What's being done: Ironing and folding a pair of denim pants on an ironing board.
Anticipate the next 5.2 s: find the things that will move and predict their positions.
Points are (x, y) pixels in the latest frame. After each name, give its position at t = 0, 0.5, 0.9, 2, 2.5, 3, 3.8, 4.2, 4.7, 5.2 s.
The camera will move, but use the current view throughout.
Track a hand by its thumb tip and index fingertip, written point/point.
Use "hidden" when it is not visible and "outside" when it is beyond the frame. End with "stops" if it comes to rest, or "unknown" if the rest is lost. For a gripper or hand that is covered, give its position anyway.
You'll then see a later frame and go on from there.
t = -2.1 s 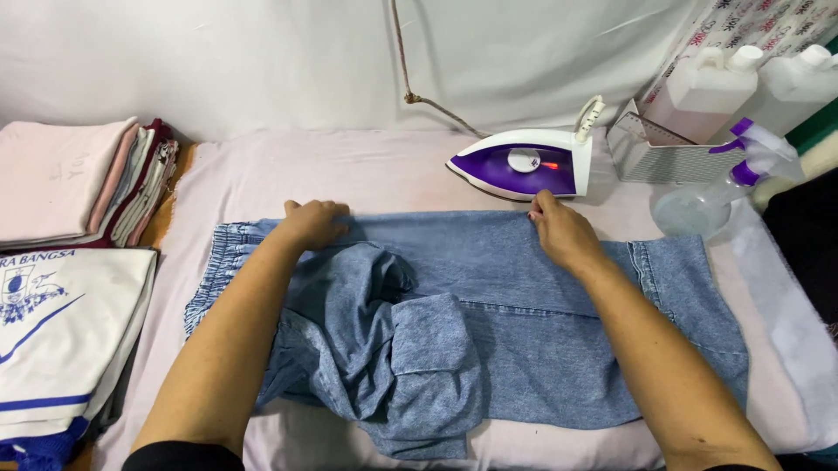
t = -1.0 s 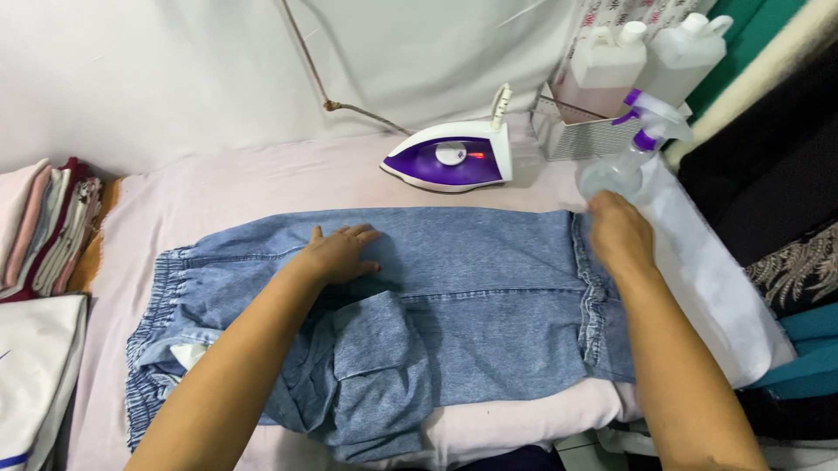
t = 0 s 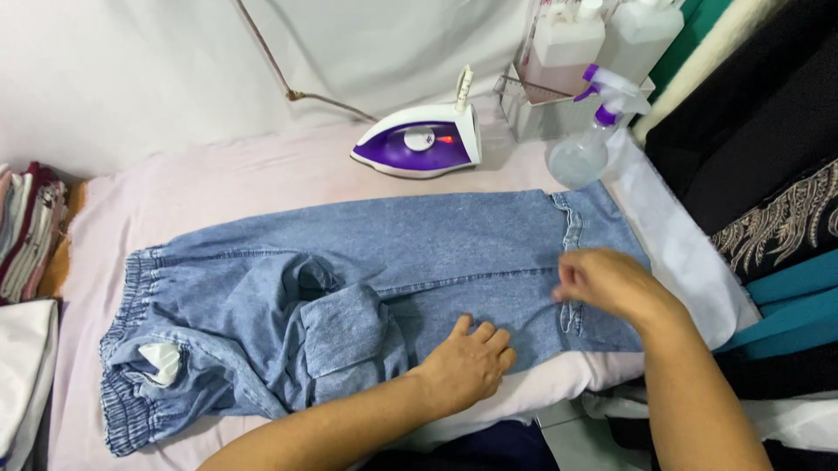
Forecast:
blue denim pants: (380, 298) (375, 296) (372, 297) (350, 301) (349, 290) (352, 288) (331, 301) (310, 310) (344, 323) (338, 297)
left hand: (495, 380)/(502, 359) (498, 372)/(501, 357) (496, 382)/(502, 366) (294, 267)/(269, 211) (159, 416)/(114, 450) (80, 318)/(92, 325) (119, 371)/(109, 360) (105, 382)/(46, 383) (330, 406)/(325, 408) (399, 349)/(369, 297)
right hand: (557, 302)/(575, 292) (573, 355)/(573, 330) (601, 358)/(604, 351) (398, 331)/(377, 300) (339, 362)/(309, 326) (336, 366)/(308, 326) (331, 374)/(307, 352) (237, 419)/(205, 381) (315, 305)/(311, 281) (362, 186)/(356, 180)

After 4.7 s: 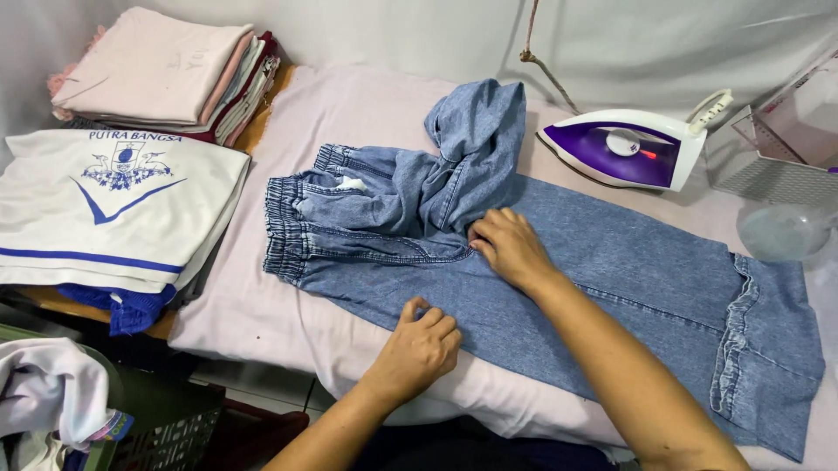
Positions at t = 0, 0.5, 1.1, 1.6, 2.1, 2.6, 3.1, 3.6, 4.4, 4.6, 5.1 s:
blue denim pants: (511, 281) (512, 256) (512, 256) (512, 256) (506, 255) (492, 247) (493, 247) (504, 261) (513, 274) (499, 267) (496, 263)
purple and white iron: (623, 148) (623, 148) (629, 179) (631, 356) (513, 313) (401, 293) (463, 315) (382, 303) (643, 319) (684, 322) (670, 244)
left hand: (455, 347)/(451, 346) (528, 328)/(518, 268) (430, 331)/(411, 275) (276, 267)/(258, 255) (275, 239)/(274, 246) (285, 247)/(279, 256) (284, 246)/(278, 253) (288, 243)/(278, 241) (530, 228)/(531, 218) (564, 198)/(566, 184) (558, 173)/(564, 173)
right hand: (467, 252)/(471, 230) (557, 162)/(553, 154) (613, 154)/(618, 125) (599, 332)/(626, 322) (473, 300)/(499, 281) (365, 289)/(389, 267) (422, 311)/(443, 284) (344, 307)/(365, 283) (589, 304)/(639, 297) (631, 318)/(670, 300) (619, 240)/(665, 225)

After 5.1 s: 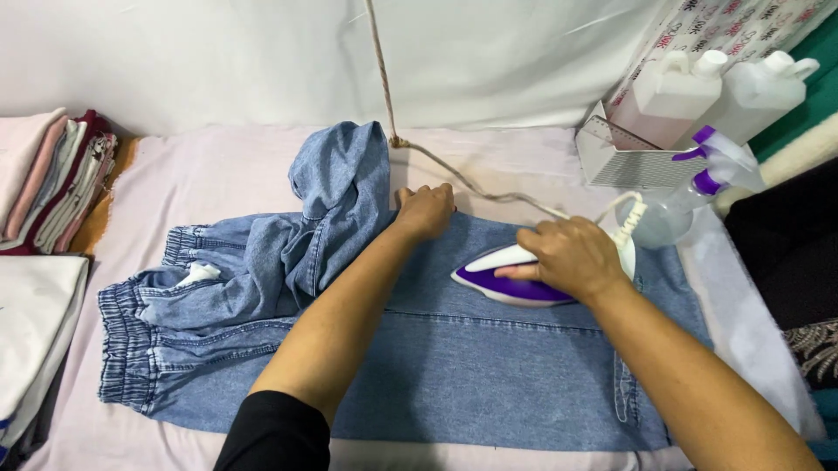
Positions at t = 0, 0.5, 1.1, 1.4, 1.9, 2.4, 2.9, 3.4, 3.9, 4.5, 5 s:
blue denim pants: (399, 314) (397, 316) (390, 323) (396, 326) (394, 325) (398, 316) (398, 318) (409, 319) (413, 325) (403, 320) (396, 320)
purple and white iron: (543, 271) (508, 240) (472, 241) (473, 246) (515, 283) (487, 271) (407, 220) (450, 274) (429, 290) (431, 251) (347, 223)
left hand: (439, 207)/(447, 204) (366, 165)/(365, 120) (205, 289)/(120, 269) (282, 428)/(251, 382) (286, 240)/(281, 230) (273, 195)/(276, 193) (271, 184)/(268, 182) (187, 223)/(166, 252) (226, 246)/(194, 257) (164, 208)/(168, 207) (167, 224)/(155, 201)
right hand: (497, 276)/(537, 250) (463, 239)/(491, 222) (419, 231)/(461, 217) (422, 236)/(465, 225) (477, 296)/(505, 267) (449, 297)/(477, 262) (354, 232)/(392, 211) (398, 270)/(435, 260) (376, 306)/(415, 275) (379, 259)/(417, 236) (294, 232)/(334, 208)

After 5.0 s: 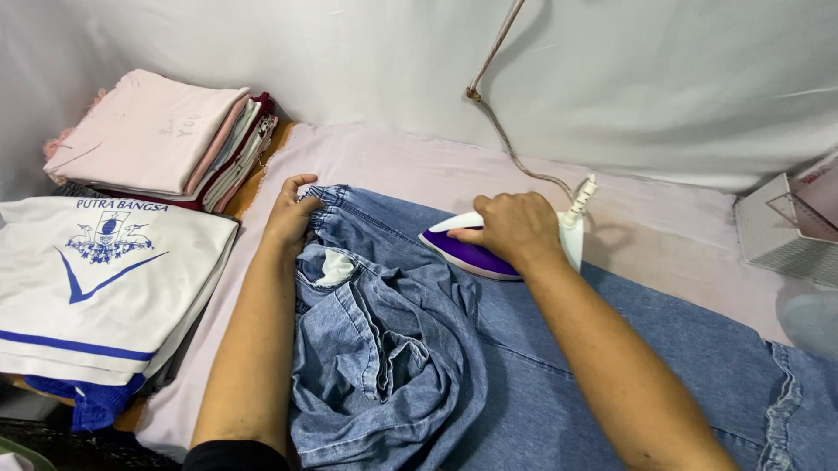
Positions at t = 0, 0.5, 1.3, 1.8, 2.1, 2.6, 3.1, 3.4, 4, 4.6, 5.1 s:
blue denim pants: (511, 351) (500, 334) (501, 335) (501, 336) (502, 338) (521, 348) (536, 353) (528, 348) (532, 363) stops
purple and white iron: (500, 242) (427, 213) (432, 214) (431, 219) (428, 214) (535, 246) (469, 207) (564, 293) (688, 297) (515, 254) (739, 333)
left hand: (324, 202)/(318, 179) (323, 205)/(316, 186) (322, 203)/(329, 191) (324, 203)/(334, 194) (325, 202)/(333, 193) (327, 202)/(336, 192) (318, 199)/(328, 190) (321, 198)/(330, 190) (371, 193)/(372, 176) (454, 274)/(446, 245) (457, 338)/(451, 304)
right hand: (447, 240)/(488, 224) (373, 205)/(409, 189) (382, 215)/(419, 198) (385, 217)/(421, 196) (380, 204)/(415, 187) (491, 250)/(517, 232) (424, 197)/(457, 184) (519, 279)/(546, 266) (634, 272)/(675, 264) (458, 234)/(494, 227) (678, 307)/(719, 291)

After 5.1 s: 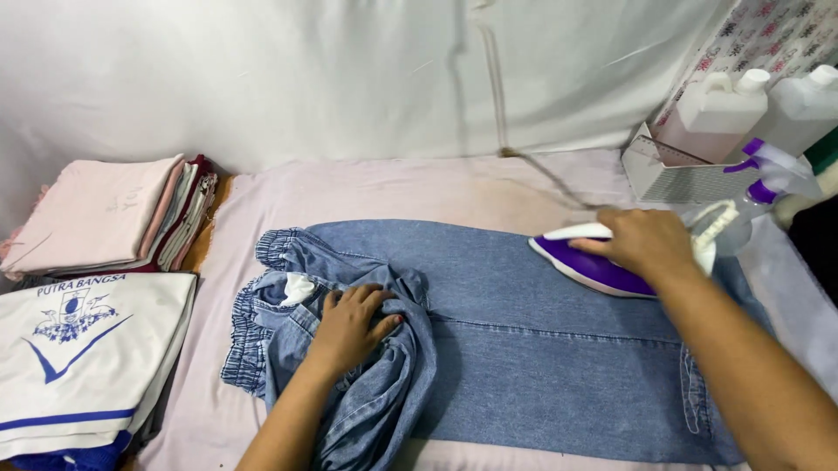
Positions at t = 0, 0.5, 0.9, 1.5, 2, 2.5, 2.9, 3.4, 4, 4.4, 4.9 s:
purple and white iron: (618, 256) (395, 232) (396, 228) (530, 275) (514, 259) (492, 279) (496, 278) (370, 233) (533, 253) (489, 202) (495, 174)
left hand: (400, 320)/(391, 295) (391, 316)/(380, 300) (386, 316)/(380, 301) (389, 310)/(385, 301) (384, 307)/(383, 298) (382, 299)/(380, 295) (382, 304)/(378, 299) (390, 306)/(386, 302) (384, 305)/(380, 300) stops
right hand: (569, 248)/(600, 228) (355, 237)/(379, 215) (350, 222)/(381, 209) (485, 276)/(512, 254) (471, 253)/(489, 237) (443, 276)/(470, 259) (454, 279)/(478, 257) (328, 229)/(358, 212) (488, 261)/(508, 238) (445, 207)/(471, 192) (465, 207)/(486, 195)

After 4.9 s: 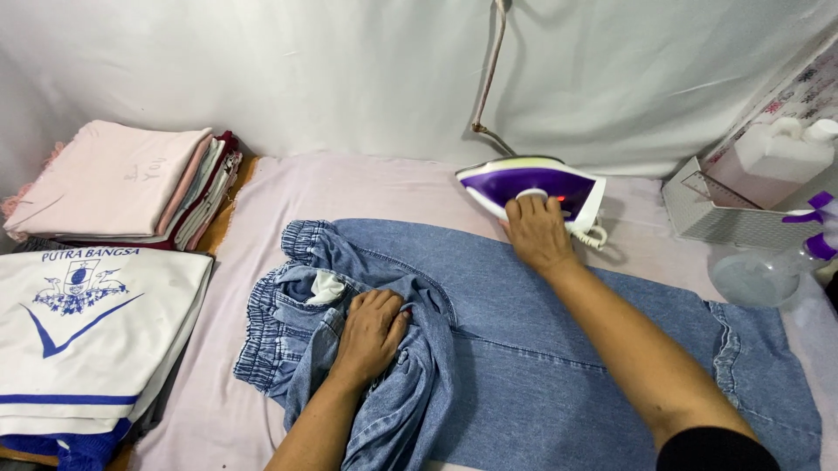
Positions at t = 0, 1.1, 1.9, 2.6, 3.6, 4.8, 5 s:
blue denim pants: (498, 343) (518, 345) (518, 341) (526, 342) (532, 344) stops
left hand: (405, 315)/(403, 309) (336, 320)/(329, 305) (410, 341)/(400, 297) (483, 335)/(489, 302) (451, 279)/(469, 277) (353, 278)/(355, 273) (347, 247)/(349, 236)
right hand: (497, 220)/(519, 212) (630, 327)/(622, 311) (698, 363)/(704, 344) outside (586, 299)/(604, 301) (664, 272)/(657, 265) (642, 271)/(647, 260)

